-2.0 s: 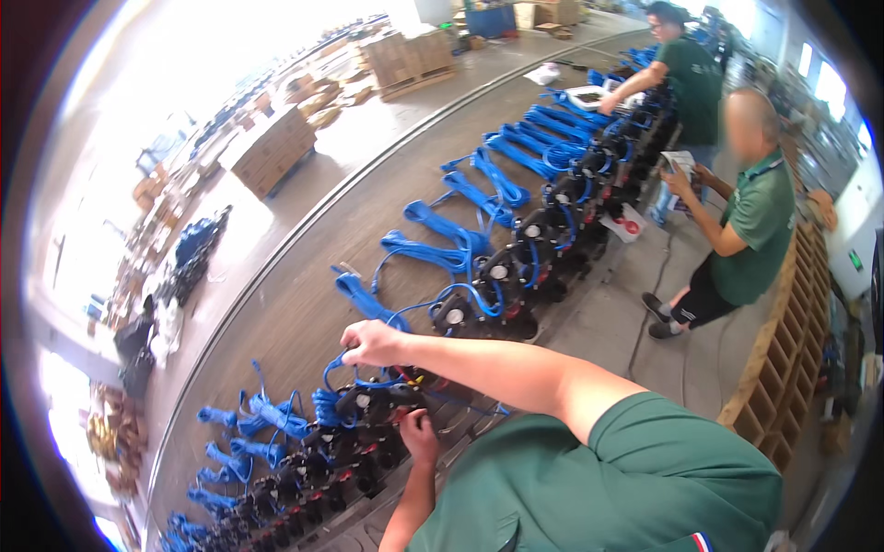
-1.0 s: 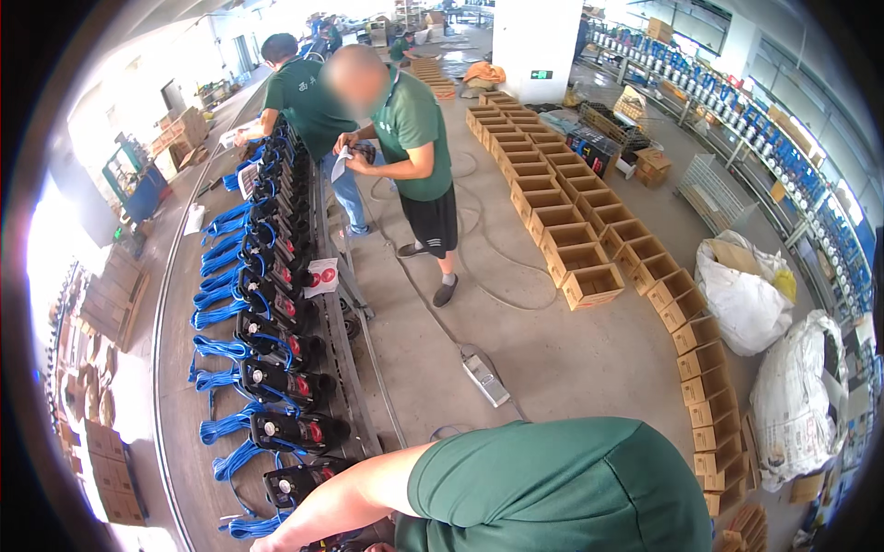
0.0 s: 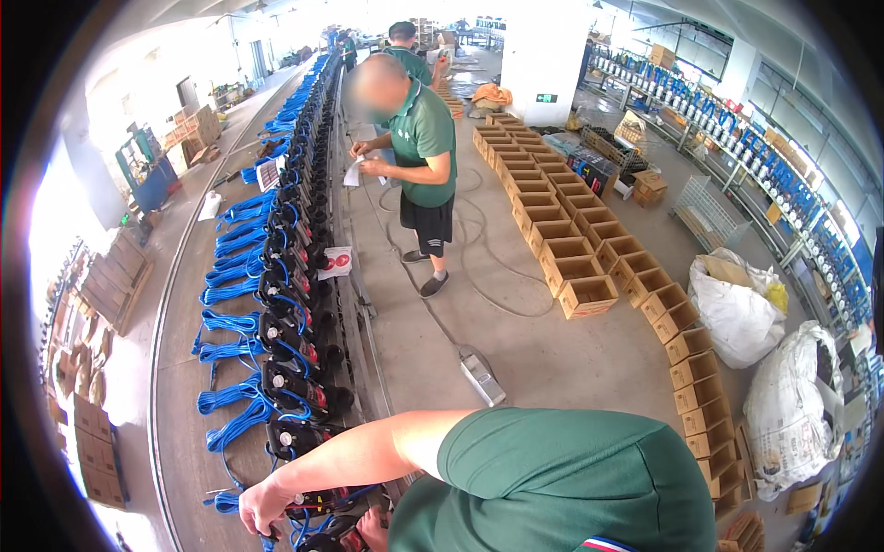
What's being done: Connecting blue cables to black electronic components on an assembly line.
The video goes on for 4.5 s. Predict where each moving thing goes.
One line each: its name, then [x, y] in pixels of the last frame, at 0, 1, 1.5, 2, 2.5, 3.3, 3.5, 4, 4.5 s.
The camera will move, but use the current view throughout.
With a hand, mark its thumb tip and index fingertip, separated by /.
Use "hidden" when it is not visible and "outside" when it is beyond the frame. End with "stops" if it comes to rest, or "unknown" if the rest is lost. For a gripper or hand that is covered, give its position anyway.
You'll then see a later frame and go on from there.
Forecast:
black test socket with red and blue leads: hidden hidden [279, 539] [253, 436] [250, 435] [248, 453] [248, 458] [247, 471] [245, 471]
bundled blue power cable: [228, 502] [228, 502] [228, 502] [228, 502] [228, 502] [250, 520] [267, 519] [263, 521] [276, 530]
left hand: [384, 507]/[383, 506] outside [295, 550]/[275, 545] outside [260, 525]/[266, 534] [215, 523]/[223, 517] [205, 547]/[219, 531] [221, 525]/[207, 509] [226, 502]/[239, 496]
right hand: [270, 535]/[259, 535] [280, 542]/[265, 538] [283, 545]/[278, 543] [248, 438]/[252, 436] [254, 441]/[254, 433] [259, 443]/[254, 435] [256, 445]/[254, 437] [243, 471]/[244, 469] [245, 473]/[241, 471]

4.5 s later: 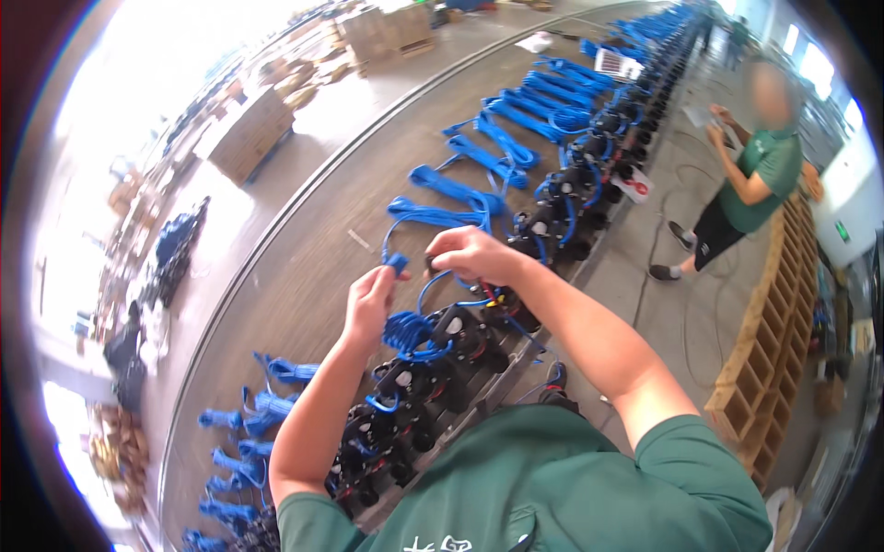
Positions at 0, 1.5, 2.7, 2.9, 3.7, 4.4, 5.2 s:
black test socket with red and blue leads: [434, 262] [429, 271] [422, 281] [423, 281] [423, 279] [426, 277] [427, 267]
bundled blue power cable: [412, 335] [421, 340] [399, 328] [399, 328] [399, 328] [399, 328] [381, 341]
black pump unit: [463, 338] [463, 338] [463, 338] [463, 338] [443, 341] [445, 341] [486, 320]
left hand: [384, 268]/[401, 274] [418, 276]/[419, 281] [454, 319]/[445, 300] [493, 345]/[491, 336] [500, 354]/[497, 355] [475, 356]/[479, 348] [421, 267]/[418, 275]
right hand: [434, 264]/[429, 259] [429, 272]/[424, 266] [424, 284]/[410, 281] [425, 283]/[412, 281] [424, 281]/[411, 277] [426, 282]/[411, 278] [426, 265]/[410, 265]

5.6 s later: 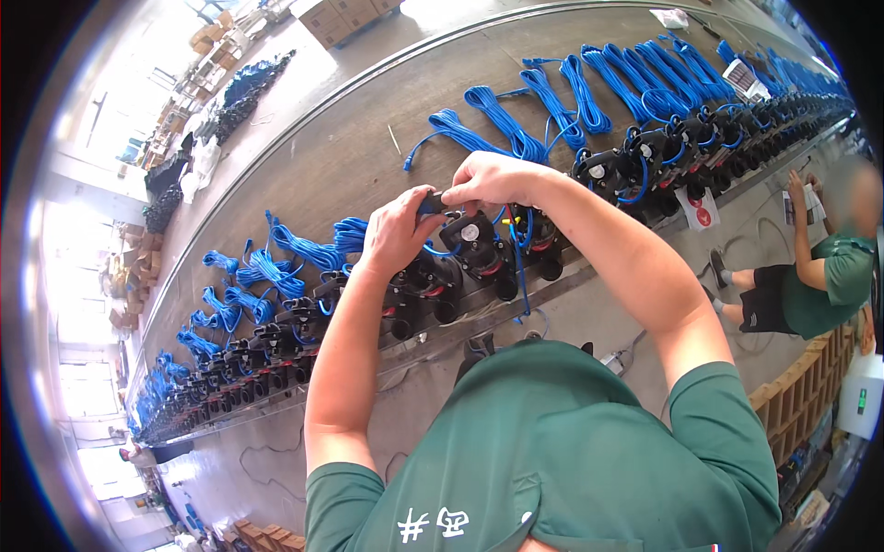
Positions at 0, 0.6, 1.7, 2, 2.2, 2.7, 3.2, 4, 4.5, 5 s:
black test socket with red and blue leads: [435, 204] [473, 179] [581, 126] [581, 132] [588, 127] [581, 129] [574, 128] [515, 151] [518, 155] [523, 156]
bundled blue power cable: [352, 235] [351, 239] [330, 218] stops
bundled blue power cable: [470, 138] [470, 138] [470, 138] [470, 138] [490, 144] [414, 110] [436, 230] [430, 222] [417, 234] [428, 224]
left hand: [442, 218]/[430, 192] [444, 213]/[427, 186] [331, 141]/[329, 145] [482, 145]/[476, 160] [504, 142]/[487, 150] [417, 113]/[415, 107] [399, 151]/[419, 161] [486, 163]/[492, 163] [491, 168]/[487, 166] [509, 163]/[497, 165]
right hand: [450, 201]/[459, 206] [487, 176]/[492, 186] [582, 127]/[592, 129] [583, 134]/[593, 139] [588, 131]/[602, 133] [583, 132]/[593, 132] [577, 131]/[586, 132] [522, 145]/[521, 154] [523, 151]/[525, 164] [531, 152]/[536, 162]

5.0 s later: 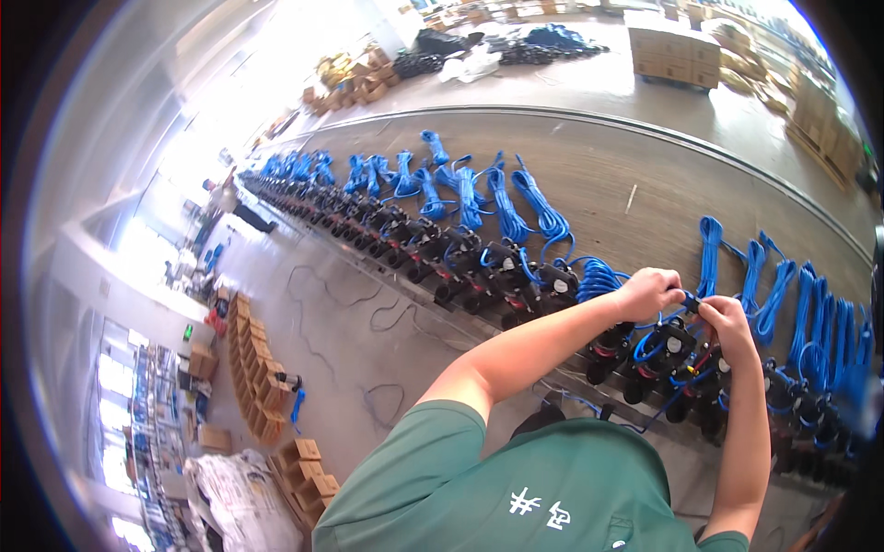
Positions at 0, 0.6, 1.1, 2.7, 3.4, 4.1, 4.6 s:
black pump unit: [608, 345] [608, 345] hidden [603, 318] [601, 316] [598, 312] [603, 318]
left hand: [683, 298]/[675, 292] [688, 299]/[680, 292] [663, 306]/[660, 296] [607, 375]/[605, 372] [606, 365]/[605, 366] [592, 347]/[596, 348] [603, 375]/[602, 373]
right hand: [702, 306]/[698, 316] [700, 304]/[695, 307] [712, 302]/[707, 287] [695, 301]/[695, 286] stops

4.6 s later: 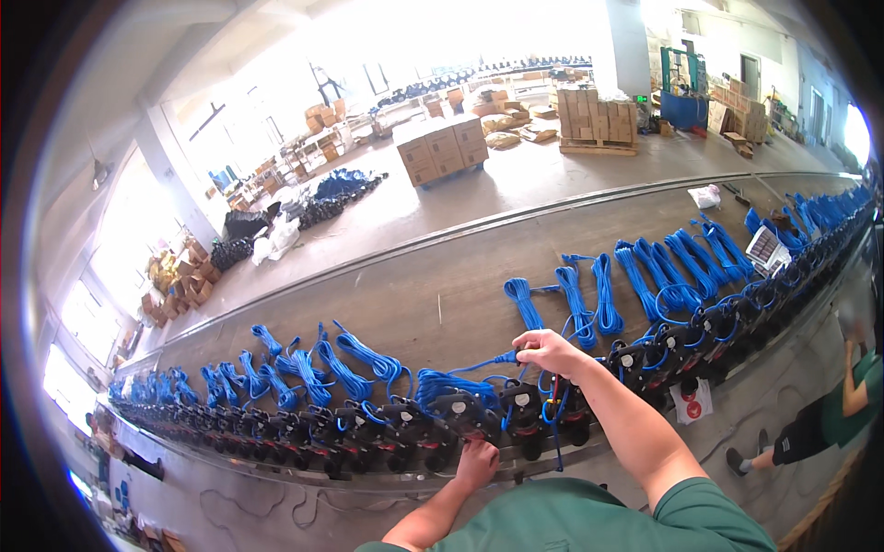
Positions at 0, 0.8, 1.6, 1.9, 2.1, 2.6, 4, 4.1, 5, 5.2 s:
black test socket with red and blue leads: [521, 355] [527, 356] [525, 358] [521, 361] [517, 363] [661, 305] [602, 323] [601, 321] [613, 316] [622, 299]
bundled blue power cable: [450, 386] [450, 386] [450, 386] [442, 386] [441, 388] [431, 389] [414, 315] stops
bundled blue power cable: [525, 305] [525, 305] [525, 305] [525, 305] [525, 305] [525, 305] [530, 314] [522, 312] [506, 347] [501, 356]
black pump unit: [466, 415] [476, 421] [477, 428] [478, 433] [478, 433] hidden hidden hidden hidden hidden
left hand: [498, 456]/[495, 455] [501, 462]/[499, 459] [503, 399]/[503, 391] [525, 376]/[517, 357] [519, 377]/[508, 359] [513, 371]/[512, 352] [534, 331]/[529, 334] [521, 325]/[519, 327] [498, 356]/[510, 342] [476, 374]/[509, 354]
right hand: [518, 357]/[513, 347] [528, 358]/[520, 346] [520, 360]/[516, 350] [523, 362]/[517, 352] [520, 357]/[519, 351] [654, 304]/[663, 312] [602, 322]/[609, 331] [600, 322]/[607, 331] [611, 315]/[620, 321] [619, 303]/[629, 309]

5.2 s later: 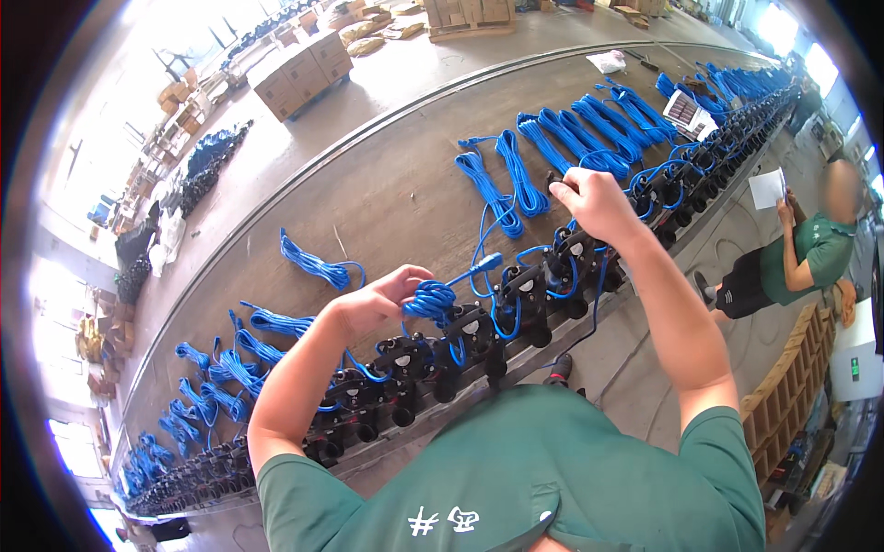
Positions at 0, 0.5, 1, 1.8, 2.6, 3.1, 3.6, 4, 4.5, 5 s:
black test socket with red and blue leads: [555, 181] [457, 247] [459, 268] [457, 276] [477, 294] hidden hidden hidden [473, 293] [463, 274]
bundled blue power cable: [431, 301] [422, 323] [435, 321] [444, 313] hidden hidden hidden hidden hidden hidden
left hand: [405, 317]/[435, 278] [428, 259]/[441, 257] [431, 269]/[438, 272] [439, 273]/[440, 274] [462, 279]/[464, 268] [450, 279]/[456, 265] [454, 282]/[458, 275] [455, 285]/[456, 274] [463, 278]/[463, 271] [454, 273]/[451, 269]
right hand: [554, 187]/[565, 191] [464, 248]/[463, 254] [463, 263]/[469, 274] [460, 270]/[472, 283] [481, 252]/[481, 184] [705, 243]/[748, 35] unknown

